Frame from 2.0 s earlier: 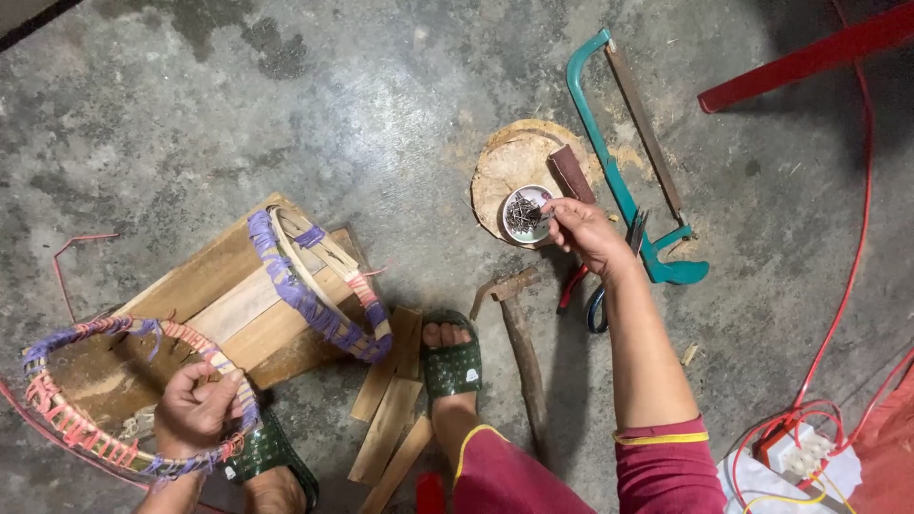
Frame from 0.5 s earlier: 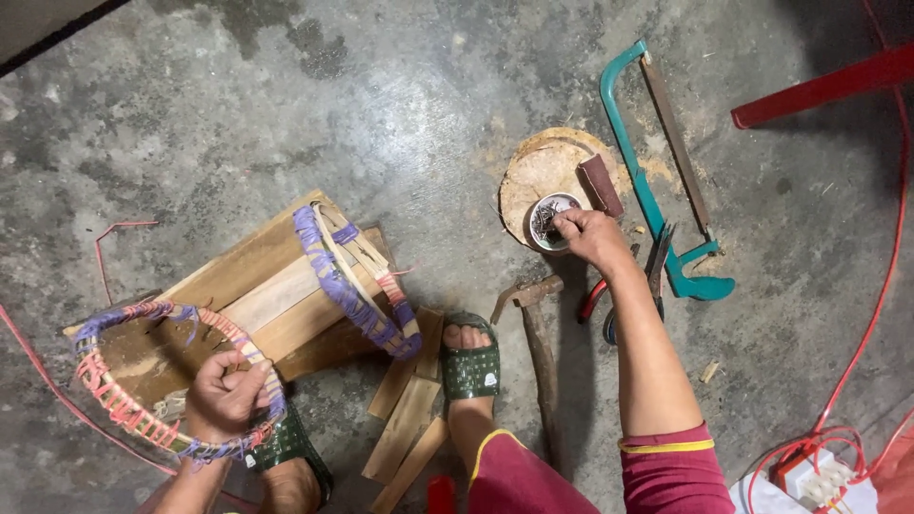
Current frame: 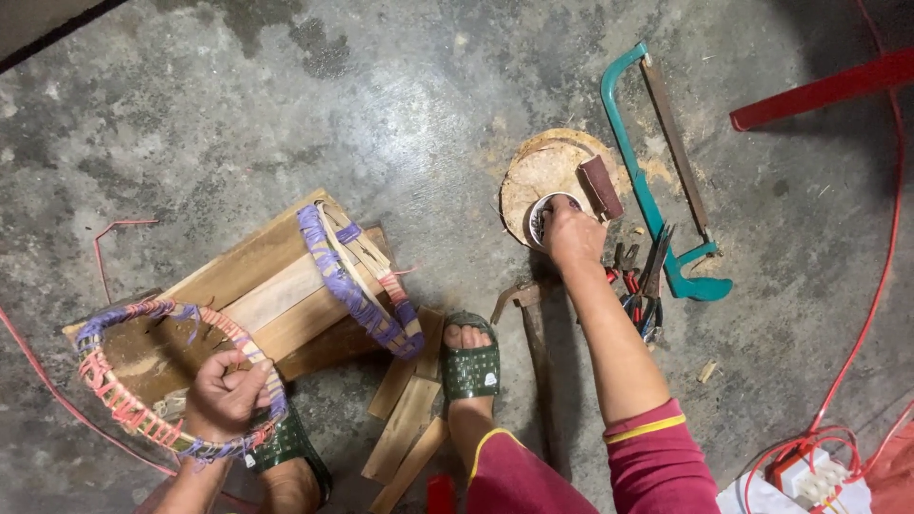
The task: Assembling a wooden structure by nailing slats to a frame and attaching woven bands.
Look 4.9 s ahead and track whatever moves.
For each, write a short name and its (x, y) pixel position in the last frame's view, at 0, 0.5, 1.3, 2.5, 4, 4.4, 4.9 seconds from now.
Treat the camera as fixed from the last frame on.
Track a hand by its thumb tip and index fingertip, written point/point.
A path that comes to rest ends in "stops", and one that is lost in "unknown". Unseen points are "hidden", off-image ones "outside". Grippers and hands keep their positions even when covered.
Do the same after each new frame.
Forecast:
wooden slat basket frame with woven hoops: (257, 306) (257, 303) (252, 304) (270, 305) (239, 168) (194, 171) (194, 171)
left hand: (264, 370)/(253, 362) (264, 369)/(250, 362) (262, 370)/(250, 366) (271, 366)/(256, 358) (150, 192)/(143, 168) (292, 366)/(301, 355) (401, 379)/(408, 377)
right hand: (550, 215)/(559, 208) (576, 227)/(568, 219) (549, 223)/(552, 214) (550, 270)/(547, 267) (353, 189)/(355, 189) (397, 338)/(391, 333) (410, 375)/(407, 376)

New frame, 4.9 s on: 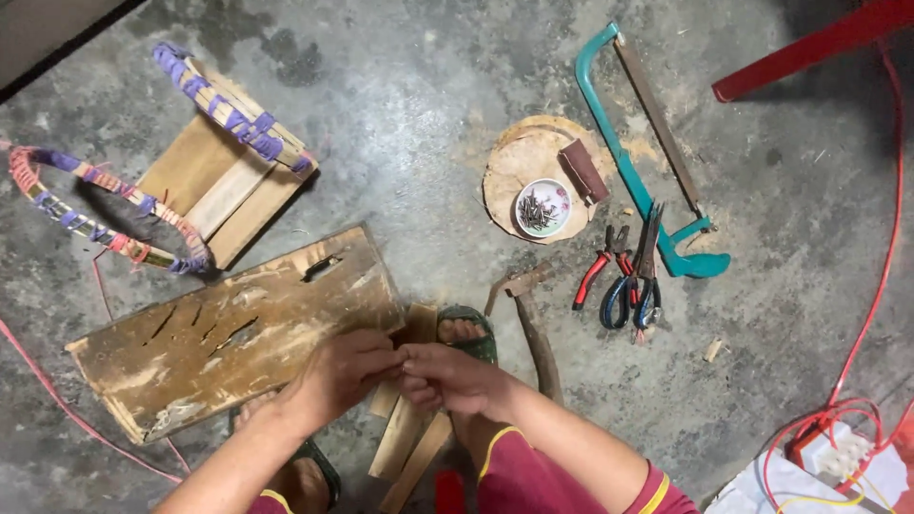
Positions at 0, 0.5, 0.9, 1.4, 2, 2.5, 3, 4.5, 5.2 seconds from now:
claw hammer with wooden handle: (536, 340) (536, 340) (536, 322) (539, 342) (489, 328) (476, 334) (474, 336) (456, 321) (459, 321)
left hand: (398, 369)/(404, 368) (380, 323)/(379, 320) (367, 290)/(359, 294) (344, 287)/(343, 296) (353, 289)/(351, 300) (356, 295)/(362, 293) (347, 276)/(357, 269) (386, 288)/(384, 289) (383, 298)/(383, 295)
right hand: (408, 366)/(405, 367) (430, 338)/(421, 343) (527, 323)/(548, 293) (536, 359)/(525, 320) (491, 350)/(500, 312) (480, 355)/(485, 306) (476, 353)/(484, 305) (453, 336)/(460, 307) (457, 339)/(460, 305)

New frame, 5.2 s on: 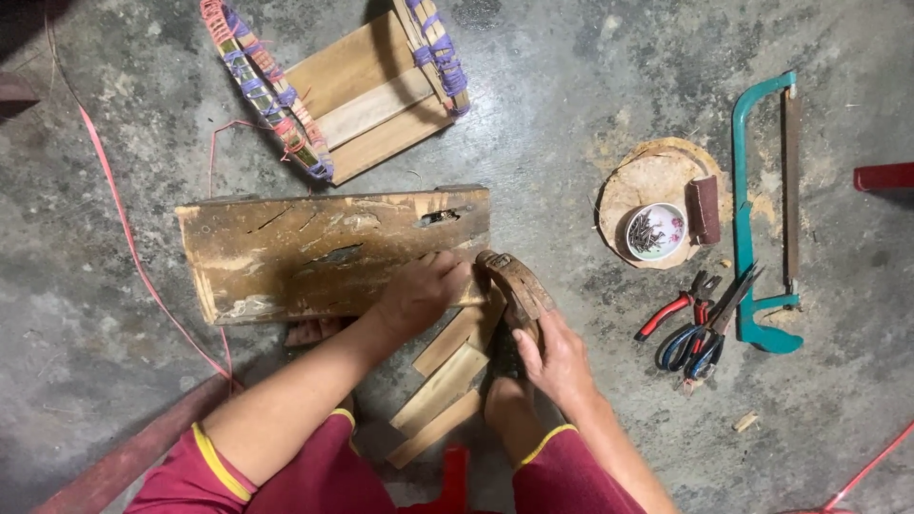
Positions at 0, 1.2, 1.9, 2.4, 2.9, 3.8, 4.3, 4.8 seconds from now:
claw hammer with wooden handle: (530, 317) (539, 320) (536, 319) (534, 325) (538, 321) (546, 331) (550, 329) (530, 322)
right hand: (517, 333)/(528, 301) (521, 340)/(533, 308) (518, 337)/(531, 299) (523, 343)/(533, 309) (526, 335)/(532, 304) (524, 352)/(533, 329) (517, 342)/(527, 322) (518, 345)/(534, 338)

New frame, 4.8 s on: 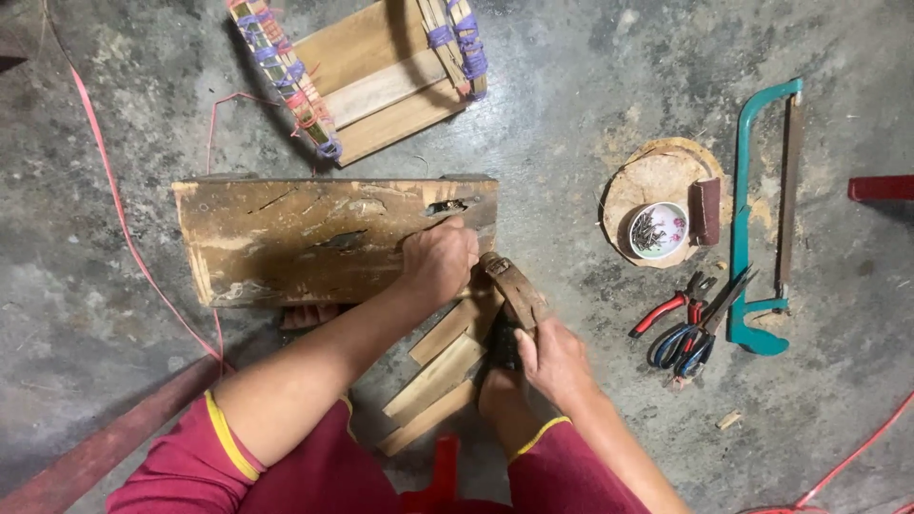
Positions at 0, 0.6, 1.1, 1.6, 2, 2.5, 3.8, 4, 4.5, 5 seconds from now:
claw hammer with wooden handle: (530, 314) (549, 322) (545, 320) (583, 317) (571, 322) (569, 325) (538, 318) (541, 318) stops
left hand: (471, 254)/(466, 254) (471, 250)/(465, 252) (473, 252)/(468, 255) (482, 264)/(474, 270) (491, 250)/(482, 263) (471, 272)/(466, 269) (470, 261)/(468, 259) (473, 262)/(467, 263) (469, 268)/(462, 278) (474, 270)/(469, 273)
right hand: (517, 336)/(532, 330) (531, 342)/(534, 329) (524, 323)/(514, 279) (572, 336)/(601, 292) (555, 339)/(582, 291) (553, 344)/(575, 303) (522, 335)/(533, 300) (531, 341)/(541, 309) (530, 347)/(535, 320) (517, 343)/(524, 311)

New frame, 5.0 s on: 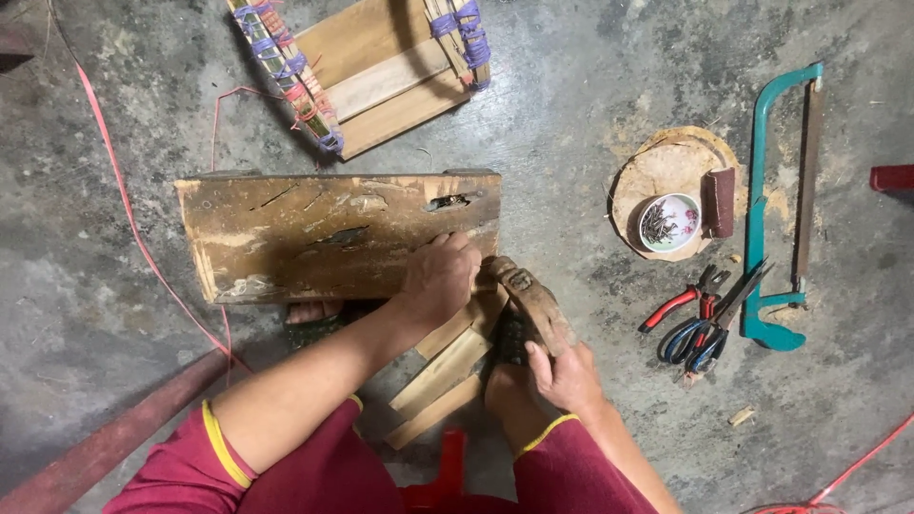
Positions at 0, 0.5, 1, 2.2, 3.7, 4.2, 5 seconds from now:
claw hammer with wooden handle: (546, 323) (533, 315) (535, 317) (552, 322) (517, 311) (515, 315) (555, 323)
small metal nail: hidden hidden hidden (480, 251) hidden (460, 270) (477, 267)
left hand: (475, 268)/(470, 270) (468, 258)/(463, 262) (473, 260)/(468, 265) (472, 258)/(467, 265) (459, 261)/(461, 266) (456, 257)/(456, 251) (467, 257)/(460, 262)
right hand: (518, 342)/(525, 309) (522, 338)/(534, 314) (514, 336)/(521, 296) (533, 348)/(539, 322) (517, 334)/(522, 298) (516, 334)/(521, 299) (537, 336)/(538, 298)

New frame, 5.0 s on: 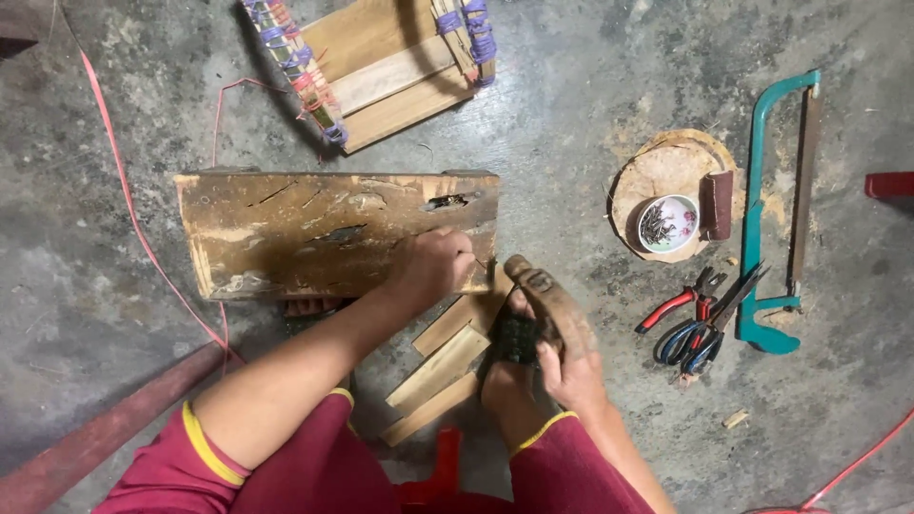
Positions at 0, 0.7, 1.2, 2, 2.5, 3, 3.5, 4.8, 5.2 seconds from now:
claw hammer with wooden handle: (557, 323) (582, 304) (574, 314) (616, 339) (599, 351) stops
small metal nail: (478, 264) hidden hidden (484, 284) hidden hidden hidden hidden hidden
left hand: (468, 253)/(462, 258) (470, 268)/(466, 269) (477, 277)/(478, 270) (478, 283)/(468, 283) (533, 256)/(531, 256) (571, 232)/(559, 238) (464, 307)/(466, 304) (404, 312)/(412, 300) (404, 312)/(412, 302)
right hand: (538, 335)/(540, 297) (562, 321)/(593, 296) (562, 326)/(586, 300) (601, 345)/(627, 332) (653, 285)/(656, 271) (636, 231)/(642, 221) (665, 236)/(655, 223) (686, 223)/(681, 212) (643, 235)/(660, 212)

